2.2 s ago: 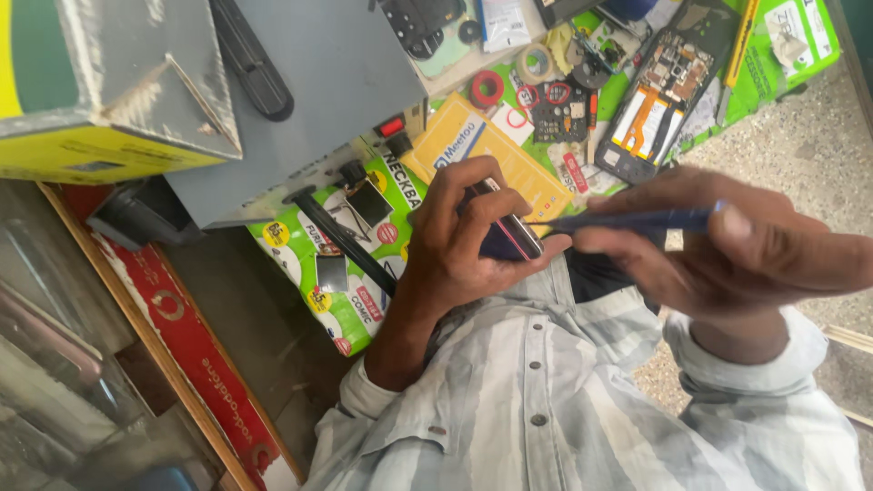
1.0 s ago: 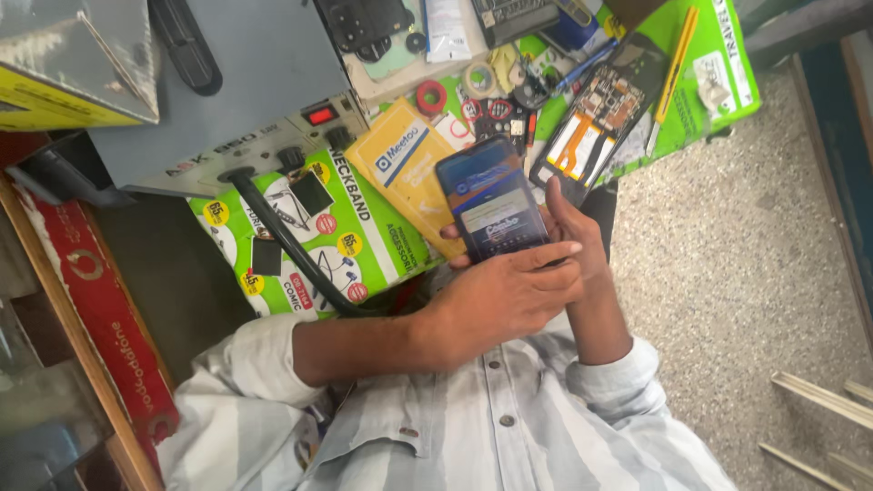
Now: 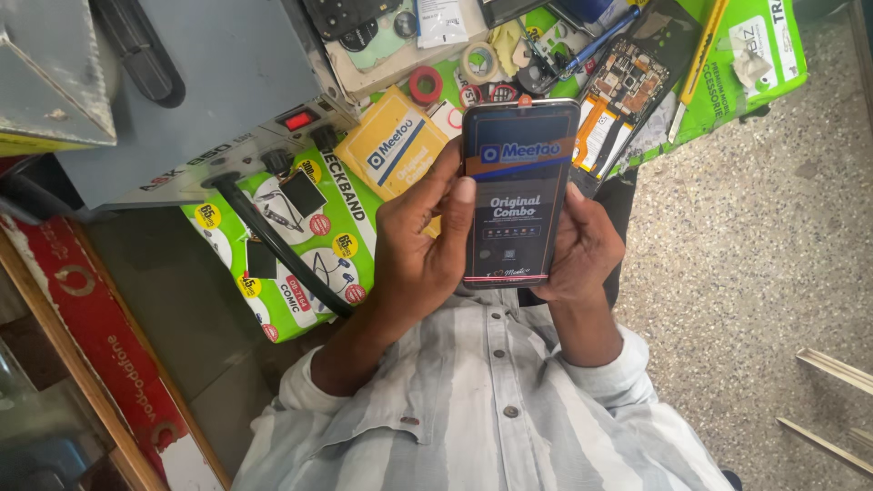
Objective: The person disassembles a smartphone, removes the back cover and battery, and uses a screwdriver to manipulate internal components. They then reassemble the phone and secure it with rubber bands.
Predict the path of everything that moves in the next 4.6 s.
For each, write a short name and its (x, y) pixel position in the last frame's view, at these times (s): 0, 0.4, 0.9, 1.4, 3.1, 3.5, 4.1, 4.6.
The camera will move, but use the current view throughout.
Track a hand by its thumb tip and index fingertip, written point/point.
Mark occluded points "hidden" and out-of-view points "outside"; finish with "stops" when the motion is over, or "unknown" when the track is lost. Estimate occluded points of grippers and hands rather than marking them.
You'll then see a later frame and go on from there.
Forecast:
smartphone with Meetoo screen film: (516, 192) (521, 192) (525, 205) (554, 217) (439, 221) (429, 209) (414, 202) (458, 216)
pink rubber band: (498, 93) (498, 93) (498, 93) (498, 93) (498, 93) (498, 93) (504, 141) (510, 186)
left hand: (473, 182)/(469, 130) (494, 208)/(467, 131) (504, 222)/(508, 189) (518, 232)/(520, 192) (443, 242)/(439, 170) (435, 223)/(428, 155) (422, 204)/(428, 152) (465, 223)/(483, 182)
right hand: (581, 187)/(531, 166) (581, 195)/(534, 171) (598, 215)/(549, 189) (571, 204)/(611, 159) unknown

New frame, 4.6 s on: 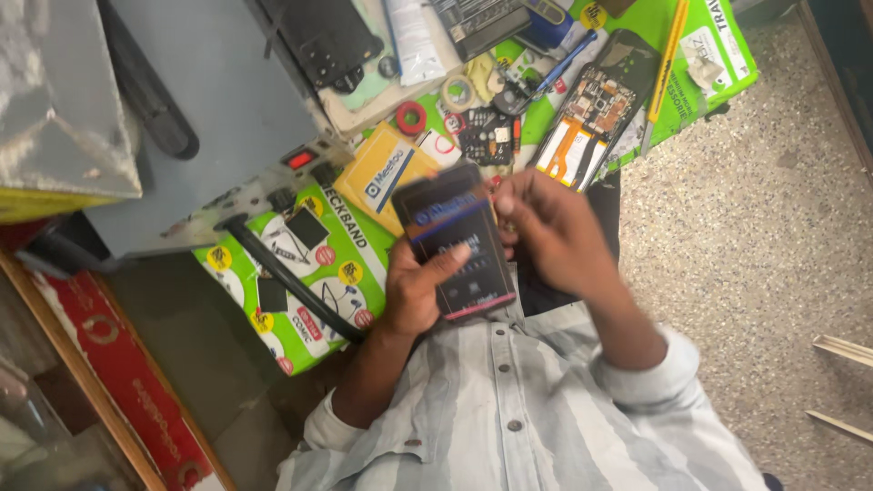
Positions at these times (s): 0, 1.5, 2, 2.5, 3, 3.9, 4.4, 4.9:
smartphone with Meetoo screen film: (454, 243) (590, 328) (572, 264) (579, 251) (563, 341) (405, 233) (458, 224) (494, 235)
pink rubber band: (502, 207) (640, 316) (660, 342) (636, 283) (592, 337) (437, 260) (479, 243) (522, 246)
pink rubber band: (454, 124) (454, 124) (454, 124) (454, 124) (454, 124) (490, 179) (511, 213) (598, 267)
left hand: (461, 249)/(473, 209) (576, 361)/(578, 326) (579, 290)/(597, 255) (596, 292)/(613, 251) (559, 356)/(545, 346) (383, 269)/(437, 212) (421, 265)/(504, 221) (454, 220)/(547, 228)
right hand: (507, 189)/(504, 193) (599, 354)/(585, 280) (759, 433)/(708, 393) (704, 283)/(653, 222) (577, 359)/(568, 331) (459, 148)/(456, 131) (529, 221)/(526, 216) (691, 279)/(665, 255)

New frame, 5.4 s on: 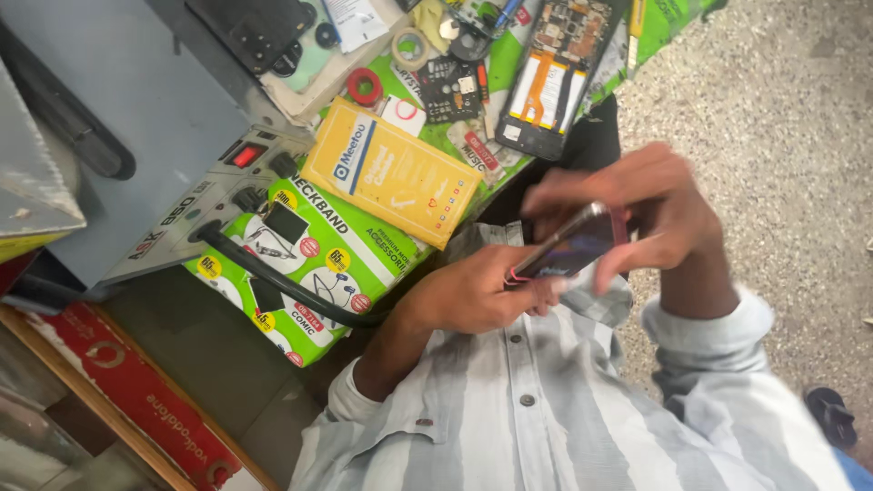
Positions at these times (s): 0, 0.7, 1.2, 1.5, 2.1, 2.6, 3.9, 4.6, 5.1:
smartphone with Meetoo screen film: (562, 248) (515, 212) (500, 205) (511, 212) (540, 278) (517, 216) (492, 167) (518, 174) (512, 175)
pink rubber band: (483, 221) (523, 235) (509, 230) (514, 235) (534, 280) (514, 236) (495, 194) (516, 202) (511, 203)
pink rubber band: (618, 225) (624, 222) (585, 185) (590, 216) (552, 253) (532, 198) (501, 163) (518, 172) (512, 175)
left hand: (559, 285)/(560, 286) (497, 227)/(557, 218) (454, 231)/(549, 203) (464, 237)/(544, 206) (514, 227)/(556, 274) (456, 189)/(552, 211) (440, 167)/(534, 167) (460, 170)/(548, 167) (450, 174)/(518, 176)
right hand: (594, 285)/(558, 182) (808, 255)/(705, 256) (728, 169)/(682, 136) (656, 203)/(587, 110) (573, 246)/(555, 224) (570, 213)/(581, 201) (523, 259)/(562, 156) (505, 253)/(571, 161) (570, 198)/(564, 160)

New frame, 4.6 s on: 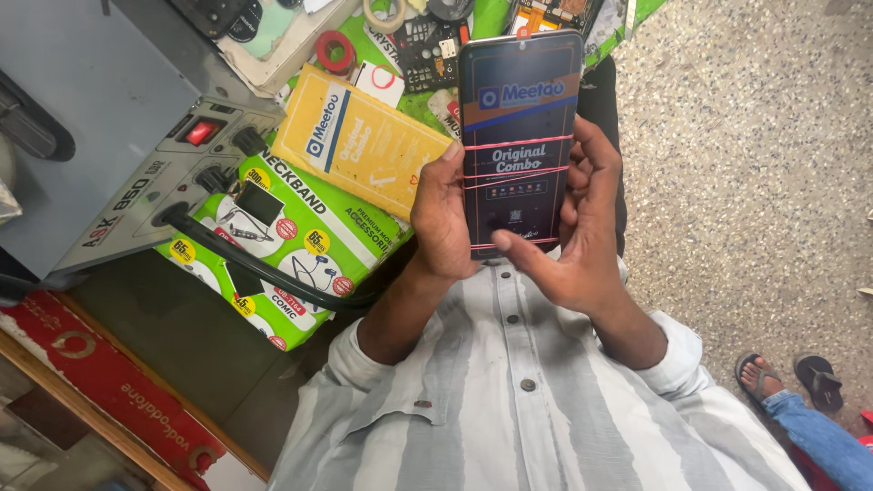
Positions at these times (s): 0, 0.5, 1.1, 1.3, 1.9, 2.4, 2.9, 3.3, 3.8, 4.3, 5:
smartphone with Meetoo screen film: (517, 145) (511, 146) (502, 158) (513, 160) (441, 176) (343, 192) (411, 193) (414, 173) (532, 255) (483, 208) (527, 269)
pink rubber band: (514, 176) (509, 177) (500, 187) (511, 190) (448, 218) (373, 225) (427, 222) (423, 205) (507, 285) (473, 245) hidden
pink rubber band: (517, 143) (511, 146) (502, 153) (512, 154) (441, 169) (345, 193) (416, 194) (410, 160) (529, 261) (483, 203) hidden
pink rubber band: (383, 78) (383, 78) (383, 78) (383, 78) hidden hidden (461, 176) (565, 192) (619, 195) (554, 190) (531, 262)
left hand: (452, 140)/(551, 136) (442, 145)/(517, 146) (436, 162)/(536, 168) (440, 182)/(538, 178) (375, 212)/(465, 168) (332, 240)/(368, 156) (409, 239)/(454, 176) (357, 184)/(470, 161) (500, 239)/(543, 278) (414, 166)/(531, 197) (510, 261)/(502, 301)
right hand: (503, 233)/(577, 129) (575, 171)/(569, 128) (570, 179)/(571, 164) (573, 180)/(577, 168) (547, 183)/(546, 181) (403, 86)/(392, 67) (482, 182)/(478, 174) (700, 202)/(681, 227) (600, 248)/(600, 116) (689, 251)/(635, 238) (543, 211)/(532, 239)

